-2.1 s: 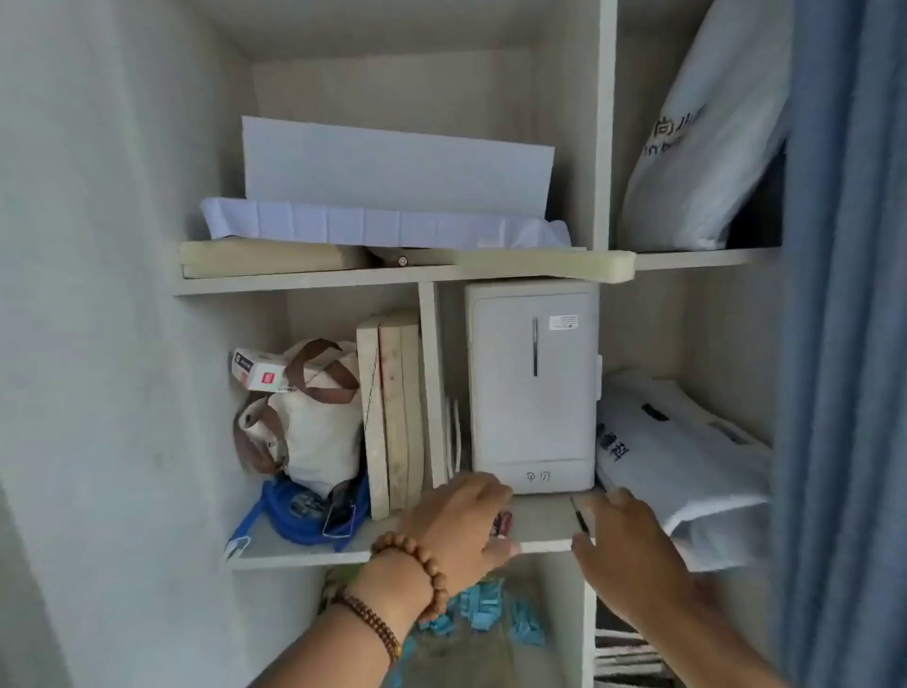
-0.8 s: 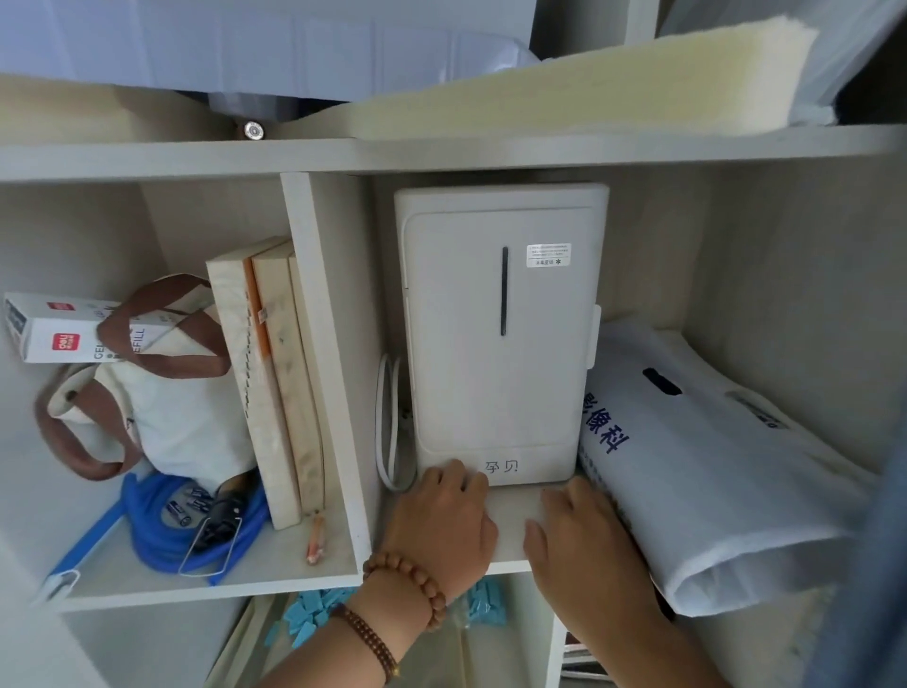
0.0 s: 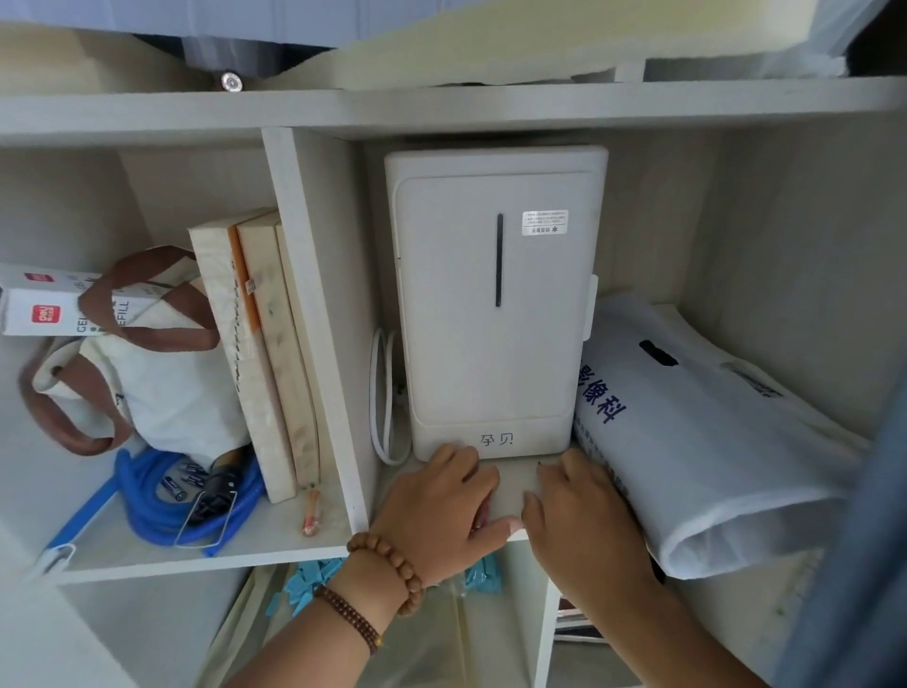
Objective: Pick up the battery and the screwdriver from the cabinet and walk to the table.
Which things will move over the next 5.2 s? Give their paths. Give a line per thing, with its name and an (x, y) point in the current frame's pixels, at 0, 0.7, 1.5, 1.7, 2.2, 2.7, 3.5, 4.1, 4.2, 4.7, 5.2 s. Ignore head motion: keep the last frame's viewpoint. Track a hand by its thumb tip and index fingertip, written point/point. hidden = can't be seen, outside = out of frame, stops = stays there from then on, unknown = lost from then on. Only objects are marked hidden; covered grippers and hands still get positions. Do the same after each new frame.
bunch of three red and blue batteries: (482, 514) (472, 517) outside hidden hidden hidden hidden outside outside outside outside
small black screwdriver: hidden (535, 500) outside outside hidden hidden hidden outside outside outside outside
left hand: (523, 520)/(483, 500) (511, 516)/(471, 499) outside unknown
right hand: (541, 522)/(559, 527) (533, 509)/(539, 518) outside unknown

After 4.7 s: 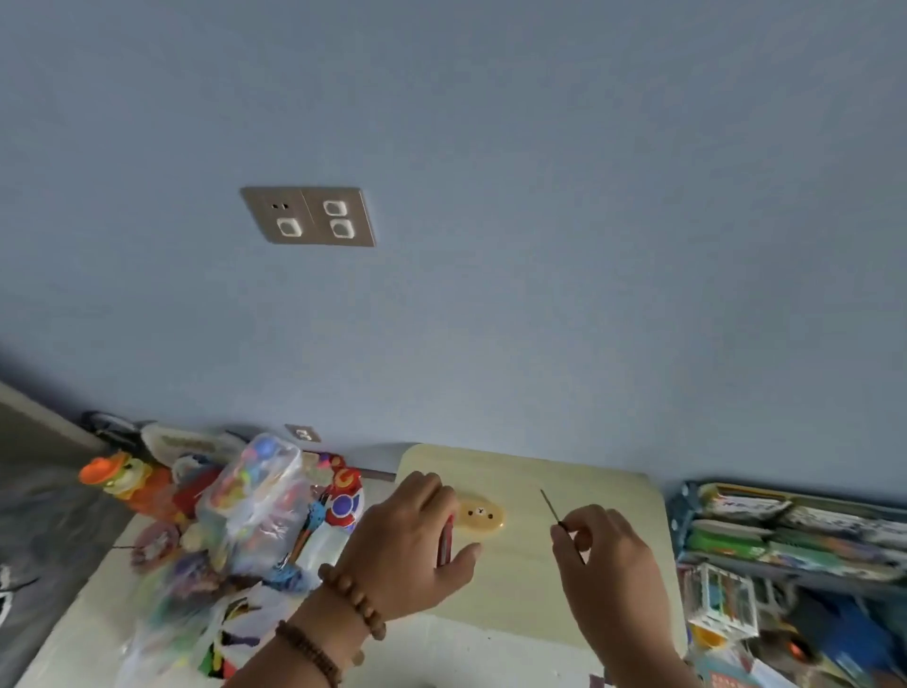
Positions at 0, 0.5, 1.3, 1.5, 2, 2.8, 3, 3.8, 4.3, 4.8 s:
bunch of three red and blue batteries: (445, 542) (407, 567) (431, 572) (430, 578) (431, 586) (434, 569) (427, 570) (422, 569) stops
small black screwdriver: (563, 525) (480, 553) (481, 578) stops
left hand: (476, 547)/(447, 527) (422, 572)/(406, 556) (440, 581)/(426, 569) (441, 580)/(428, 569) (440, 584)/(431, 568) (445, 590)/(435, 567) (435, 595)/(428, 565) (431, 595)/(435, 577) (429, 603)/(436, 569) (428, 542)/(429, 506)
right hand: (554, 531)/(559, 535) (469, 562)/(472, 561) (475, 585)/(470, 580) (469, 580)/(466, 581) (466, 575)/(465, 577) (466, 582)/(465, 585) stops

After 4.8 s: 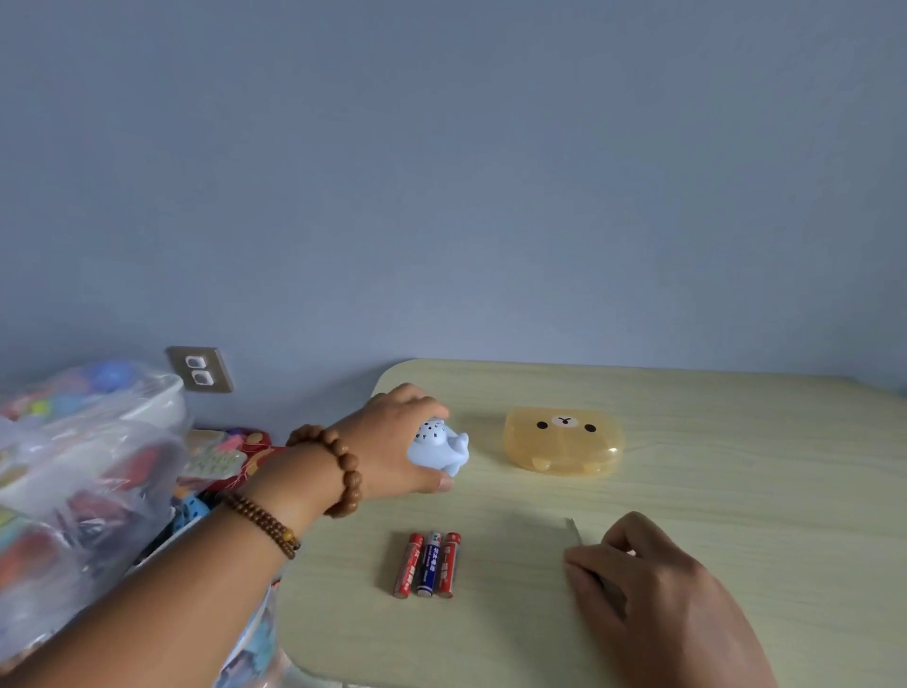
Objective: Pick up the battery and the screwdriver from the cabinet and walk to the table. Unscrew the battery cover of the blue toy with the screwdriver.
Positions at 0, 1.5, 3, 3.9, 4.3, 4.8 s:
small black screwdriver: (590, 560) (648, 553) (681, 533) (645, 514) (628, 502) (631, 502)
light blue airplane toy: (435, 444) (565, 545) stops
left hand: (454, 485)/(450, 413) (567, 602)/(579, 479) (561, 590)/(571, 483) (562, 594)/(572, 487) stops
right hand: (569, 595)/(573, 591) (598, 616)/(583, 503) (691, 560)/(697, 553) (657, 504)/(648, 515) (598, 483)/(658, 508) (580, 506)/(623, 486)

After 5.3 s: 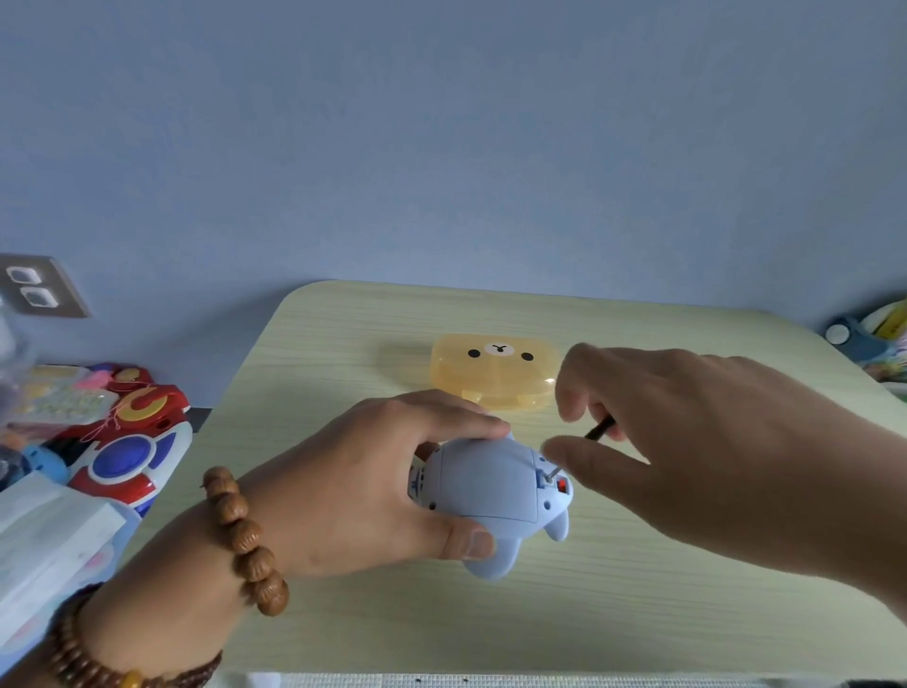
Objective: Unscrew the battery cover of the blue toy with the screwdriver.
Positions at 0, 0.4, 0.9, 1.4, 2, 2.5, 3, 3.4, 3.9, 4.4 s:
small black screwdriver: (590, 438) (575, 458) (583, 452) (586, 454) (635, 427) (633, 448) stops
light blue airplane toy: (490, 491) (490, 490) (489, 490) (489, 489) (488, 491) (486, 491) (488, 492) (487, 491) (517, 475) (557, 468)
light blue battery cover: (488, 479) (487, 479) (485, 478) (488, 476) (486, 478) (485, 479) (487, 480) (485, 480) (512, 462) hidden
left hand: (499, 551)/(518, 425) (500, 550)/(518, 425) (501, 547)/(515, 424) (502, 548)/(519, 427) (498, 554)/(515, 426) (494, 557)/(517, 429) (496, 559)/(516, 429) (498, 557)/(512, 422) (577, 472)/(525, 430) (574, 456)/(539, 424)
right hand: (540, 435)/(572, 416) (538, 417)/(591, 427) (546, 432)/(592, 429) (556, 432)/(579, 438) (617, 417)/(630, 447) (618, 449)/(619, 425) (622, 459)/(628, 467) (538, 542)/(547, 408) (505, 577)/(507, 470) (530, 555)/(514, 480)

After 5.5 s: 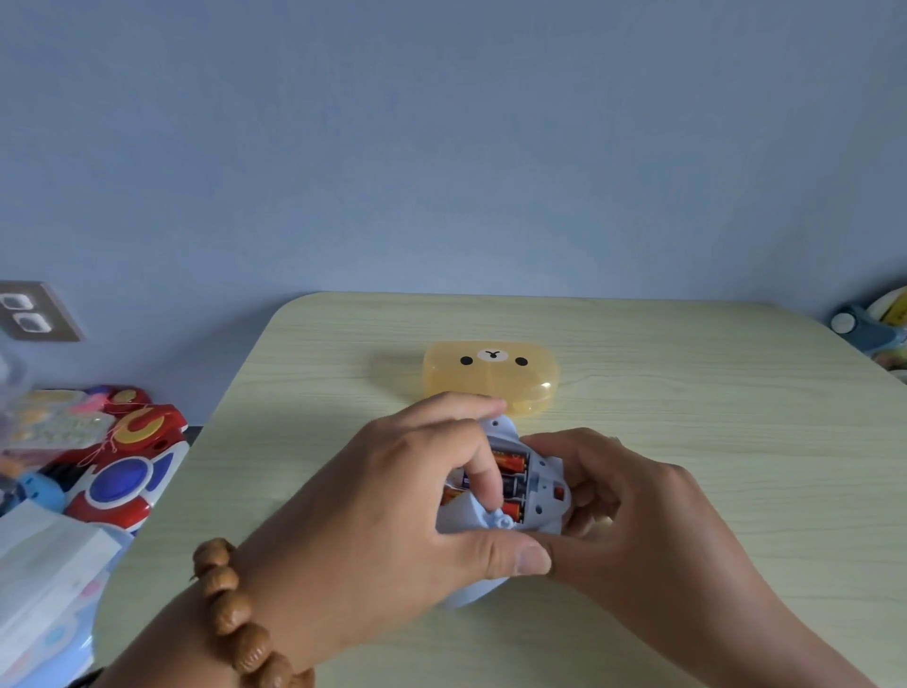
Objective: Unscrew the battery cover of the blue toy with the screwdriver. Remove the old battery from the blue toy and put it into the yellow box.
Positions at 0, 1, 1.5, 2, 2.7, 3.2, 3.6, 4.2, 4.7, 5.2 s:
light blue airplane toy: (507, 496) (482, 485) (480, 490) (471, 499) (471, 499) (471, 499) (471, 499) (471, 499) (471, 499) (498, 507)
light blue battery cover: (469, 516) (218, 481) stops
yellow bear-face box: (490, 374) (490, 374) (490, 374) (490, 374) (472, 343) (459, 343) (486, 322) (480, 392) (477, 383) (477, 383)
orange battery: (507, 462) (482, 458) (479, 461) (468, 469) stops
left hand: (560, 579)/(500, 502) (291, 391)/(265, 416) (287, 413)/(266, 436) (257, 382)/(246, 398) (458, 383)/(427, 278) (439, 390)/(428, 297) (452, 388)/(418, 362) (424, 442)/(435, 430) (407, 443)/(430, 408) (525, 470)/(493, 428)
right hand: (503, 569)/(505, 464) (480, 598)/(489, 455) (495, 613)/(491, 452) (491, 574)/(488, 417) (470, 382)/(457, 299) (460, 314)/(458, 293) (496, 215)/(497, 257) (466, 323)/(469, 341) (490, 288)/(487, 296) (509, 603)/(494, 485)

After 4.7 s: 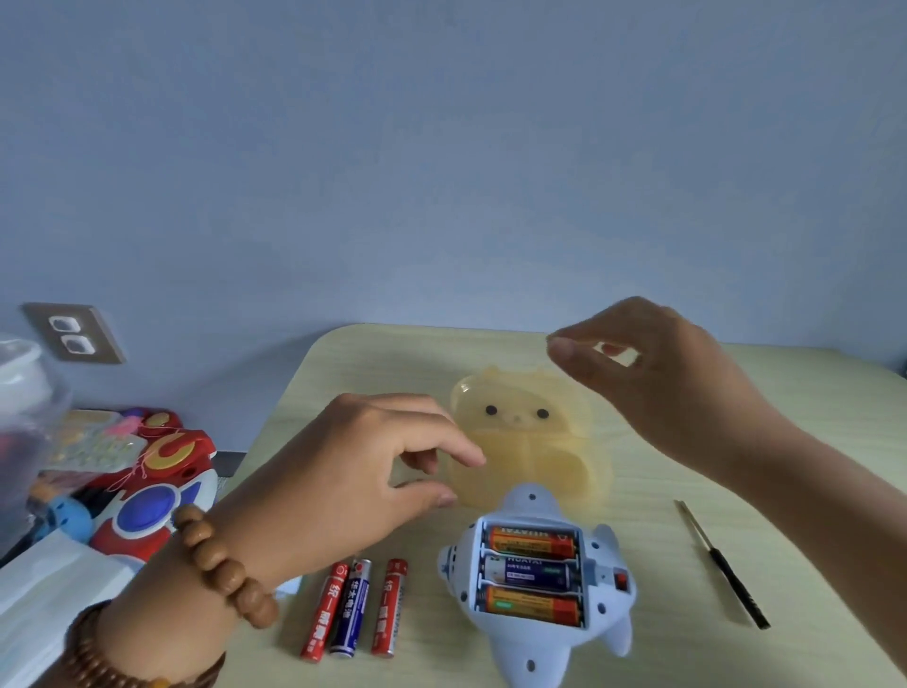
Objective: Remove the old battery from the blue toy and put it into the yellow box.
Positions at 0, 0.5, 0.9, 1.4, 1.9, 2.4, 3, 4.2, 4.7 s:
light blue airplane toy: (536, 582) (567, 592) (583, 599) (585, 588) (549, 580) (550, 577) (547, 586) (556, 586) (555, 585)
orange battery: (531, 542) (533, 546) (560, 553) (560, 550) (504, 456) (476, 407) (481, 459) (493, 461) (493, 461)
left hand: (456, 502)/(483, 465) (611, 561)/(563, 500) (620, 534)/(567, 496) (604, 586)/(590, 540) (526, 425)/(521, 406) (502, 442)/(498, 379) (500, 483)/(501, 431) outside/(590, 508) outside/(589, 532)
right hand: (554, 338)/(545, 343) outside/(566, 568) outside/(579, 551) outside/(586, 545) outside/(584, 555) outside/(580, 546) outside/(579, 546) (539, 589)/(554, 515) (565, 607)/(565, 509)

